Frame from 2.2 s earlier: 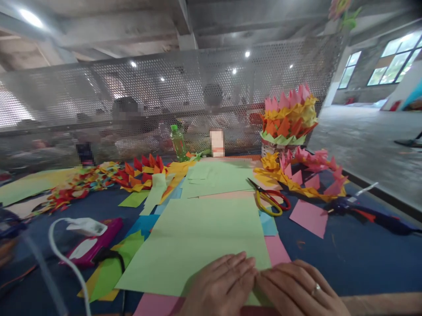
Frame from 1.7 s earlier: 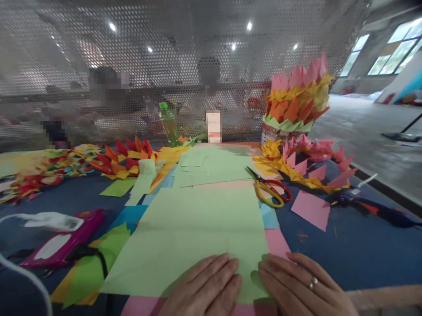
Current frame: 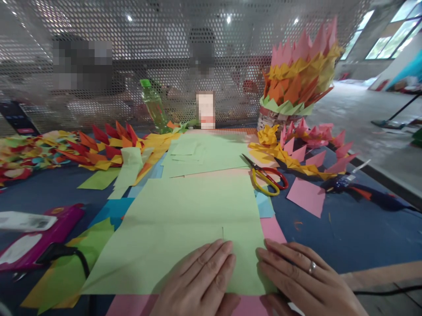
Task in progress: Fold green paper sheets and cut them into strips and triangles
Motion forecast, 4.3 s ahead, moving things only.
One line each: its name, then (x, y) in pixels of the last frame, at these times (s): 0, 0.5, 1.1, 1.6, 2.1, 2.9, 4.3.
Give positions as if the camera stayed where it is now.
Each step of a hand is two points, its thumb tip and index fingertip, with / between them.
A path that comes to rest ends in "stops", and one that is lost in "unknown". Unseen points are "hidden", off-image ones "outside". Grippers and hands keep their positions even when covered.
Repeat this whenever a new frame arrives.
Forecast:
large light green paper sheet: (191, 231) (191, 231) (191, 231) (182, 245) (181, 240) (177, 249) (172, 306)
small light green paper square: (246, 257) (246, 256) (251, 254) (253, 258) (254, 259) (256, 265) hidden
left hand: (230, 288)/(237, 259) (229, 288)/(235, 260) (237, 272)/(243, 257) (240, 280)/(248, 251) (243, 282)/(248, 251) (242, 284)/(247, 251) unknown
right hand: (274, 286)/(260, 267) (272, 294)/(259, 266) (273, 234)/(261, 214) (242, 207)/(237, 191) (242, 219)/(245, 172) (248, 224)/(238, 182) (263, 273)/(227, 240)

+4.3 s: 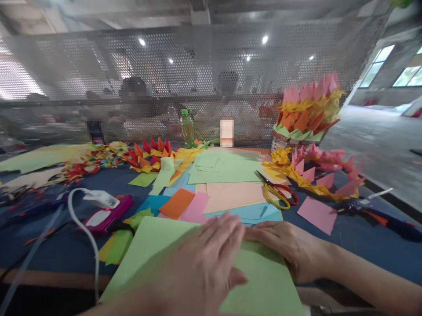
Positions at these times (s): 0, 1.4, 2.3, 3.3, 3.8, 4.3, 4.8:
large light green paper sheet: (201, 268) (212, 260) (211, 262) (204, 257) (222, 220) (227, 188) (220, 175)
small light green paper square: hidden hidden hidden hidden (275, 245) (262, 230) (251, 218)
right hand: (271, 270)/(242, 233) (278, 267)/(254, 234) (299, 258)/(274, 239) (288, 285)/(270, 272) (271, 176)/(284, 190) (266, 180)/(275, 189) (264, 170)/(260, 171)

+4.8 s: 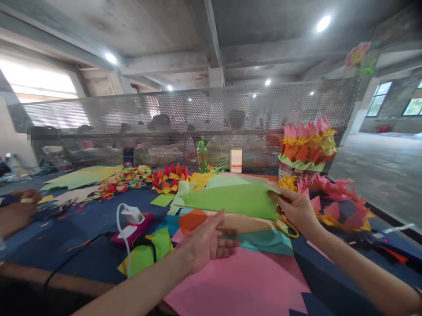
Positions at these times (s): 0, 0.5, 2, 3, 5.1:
large light green paper sheet: (231, 198) (236, 177) (242, 176) (243, 175) (232, 197)
small light green paper square: (261, 242) (251, 231) stops
right hand: (269, 195)/(266, 196) (263, 187)/(261, 186) (261, 199)/(262, 208) (265, 195)/(261, 198) (266, 201)/(263, 199)

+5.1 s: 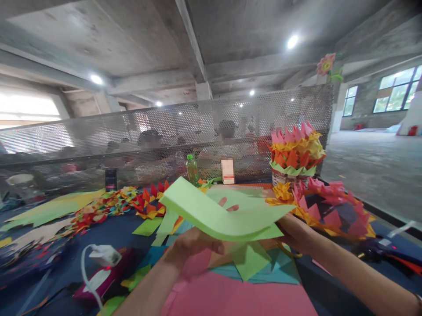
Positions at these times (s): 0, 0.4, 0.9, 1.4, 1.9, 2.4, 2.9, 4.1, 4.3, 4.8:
large light green paper sheet: (224, 216) (222, 201) (208, 195) (208, 197) (208, 196) (204, 204) (200, 206) (210, 204) (221, 191) (237, 202)
right hand: (262, 217)/(259, 215) (258, 224)/(263, 227) (261, 208)/(260, 209) (257, 211)/(260, 217) (257, 216)/(265, 221) (252, 222)/(264, 223) (250, 225)/(251, 219) (248, 229)/(251, 234) (256, 216)/(259, 222) (256, 218)/(258, 223)

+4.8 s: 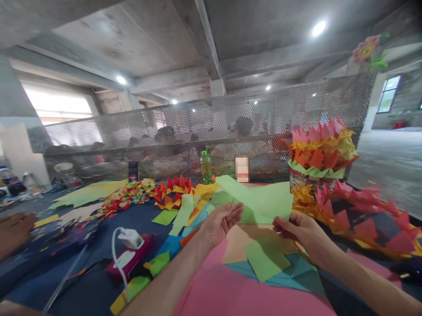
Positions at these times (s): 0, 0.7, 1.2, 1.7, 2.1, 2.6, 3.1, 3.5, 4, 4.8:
large light green paper sheet: (254, 200) (256, 202) (245, 195) (241, 191) (241, 190) (243, 194) (243, 191) (249, 212) (252, 315) (259, 295)
left hand: (232, 205)/(233, 204) (236, 207)/(255, 229) (228, 201)/(228, 201) (224, 195)/(230, 195) (218, 192)/(220, 192) (227, 196)/(230, 199) (224, 195)/(223, 195) (213, 199)/(203, 186) outside/(283, 314) outside/(282, 305)
right hand: (276, 218)/(276, 224) (273, 226)/(273, 230) (273, 225)/(272, 229) (272, 224)/(273, 229) (273, 222)/(274, 227) (272, 220)/(276, 227) (274, 219)/(278, 225) (294, 244)/(304, 259) outside unknown

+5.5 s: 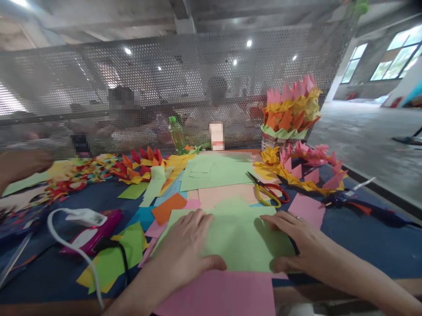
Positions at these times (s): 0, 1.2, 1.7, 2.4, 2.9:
left hand: (224, 264)/(215, 222) (217, 235)/(225, 206) (211, 239)/(199, 210) (163, 250)/(159, 220) (163, 259)/(153, 226)
right hand: (278, 265)/(263, 223) (269, 257)/(260, 237) (275, 256)/(254, 227) (278, 252)/(254, 223) (271, 229)/(270, 211)

